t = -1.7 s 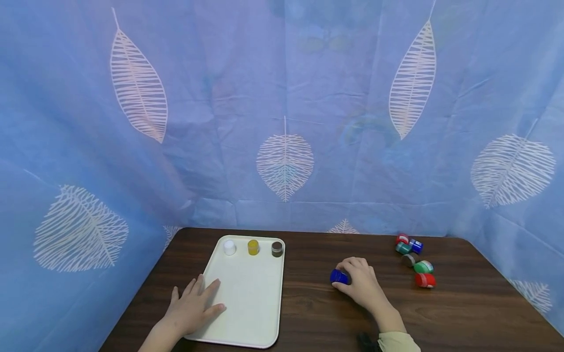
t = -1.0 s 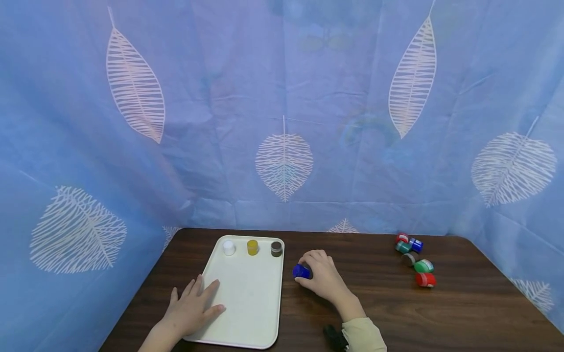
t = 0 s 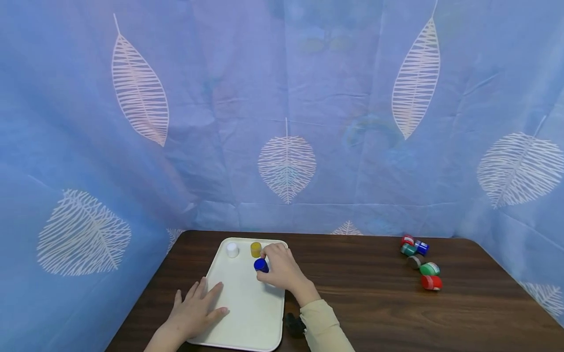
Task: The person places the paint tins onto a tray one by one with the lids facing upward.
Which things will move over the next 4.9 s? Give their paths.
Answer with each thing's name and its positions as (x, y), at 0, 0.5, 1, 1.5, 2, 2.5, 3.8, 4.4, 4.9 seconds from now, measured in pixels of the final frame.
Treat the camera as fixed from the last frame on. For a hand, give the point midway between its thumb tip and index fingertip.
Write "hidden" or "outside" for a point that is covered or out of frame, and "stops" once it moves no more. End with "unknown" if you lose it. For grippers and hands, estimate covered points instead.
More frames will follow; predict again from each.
blue paint tin: (261, 266) (242, 264) (230, 265) stops
right hand: (266, 267) (248, 264) (236, 266) (233, 265) (246, 261) (273, 257) (367, 246) (419, 260) (429, 272)

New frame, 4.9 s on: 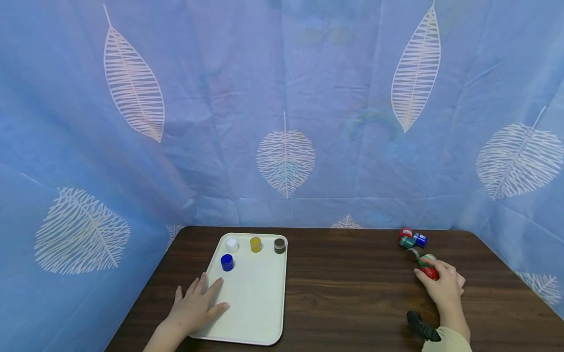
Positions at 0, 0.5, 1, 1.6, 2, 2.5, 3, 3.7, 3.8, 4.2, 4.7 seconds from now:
red paint tin: (430, 273) (431, 274) (427, 273) (418, 268) (401, 262) (385, 258) (359, 256) (322, 261) (317, 263) (301, 267) (282, 266)
right hand: (428, 264) (435, 272) (431, 272) (423, 266) (405, 262) (388, 258) (362, 255) (325, 262) (320, 263) (303, 266) (285, 266)

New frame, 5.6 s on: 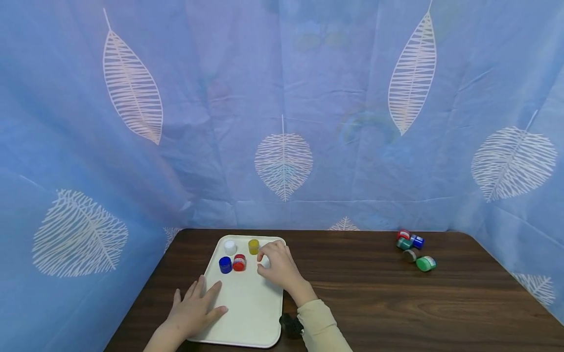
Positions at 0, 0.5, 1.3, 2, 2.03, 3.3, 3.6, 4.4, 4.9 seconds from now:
right hand: (265, 264) (253, 258) (252, 263) (253, 265) (253, 265) (276, 259) (291, 253) (355, 241) (393, 246)

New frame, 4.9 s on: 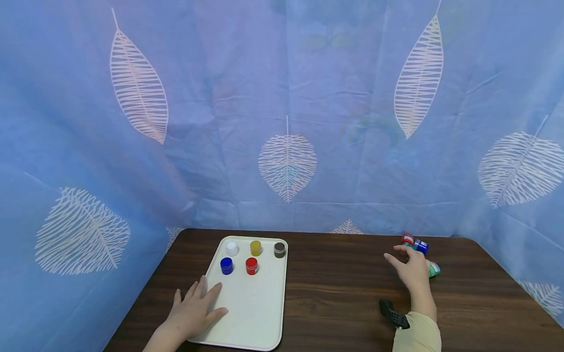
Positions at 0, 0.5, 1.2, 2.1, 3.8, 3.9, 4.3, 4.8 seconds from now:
light green paint tin: (434, 269) (431, 268) (429, 268) (428, 272) (391, 248) (385, 247) (361, 247) (336, 248)
right hand: (397, 251) (429, 260) (440, 266) (431, 268) (395, 248) (390, 247) (366, 245) (340, 249)

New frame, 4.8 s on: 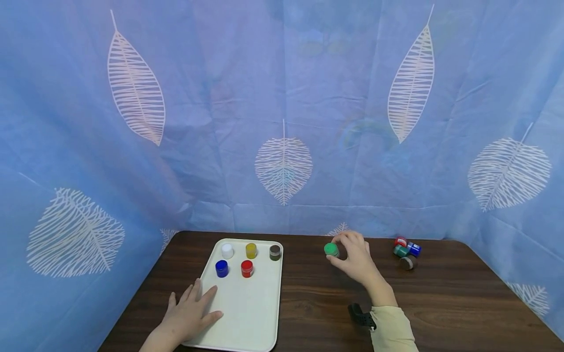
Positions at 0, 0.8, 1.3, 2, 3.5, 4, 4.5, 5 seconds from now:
light green paint tin: (331, 250) (291, 259) (276, 267) (273, 271) stops
right hand: (335, 251) (295, 261) (281, 267) (277, 270) (335, 244) (372, 243) (409, 252) (418, 260)

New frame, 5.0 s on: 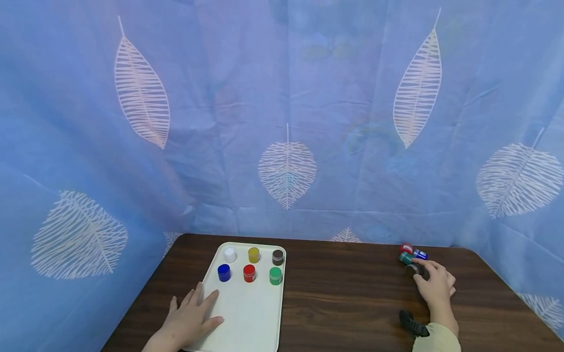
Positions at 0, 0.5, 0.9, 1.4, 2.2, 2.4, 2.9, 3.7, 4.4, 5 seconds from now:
brown paint tin: (417, 269) (416, 270) (418, 271) (418, 273) (402, 269) (397, 268) (385, 256) (350, 247) (319, 250) (266, 268)
right hand: (424, 267) (422, 269) (426, 269) (420, 272) (407, 270) (402, 268) (391, 257) (355, 247) (324, 251) (272, 269)

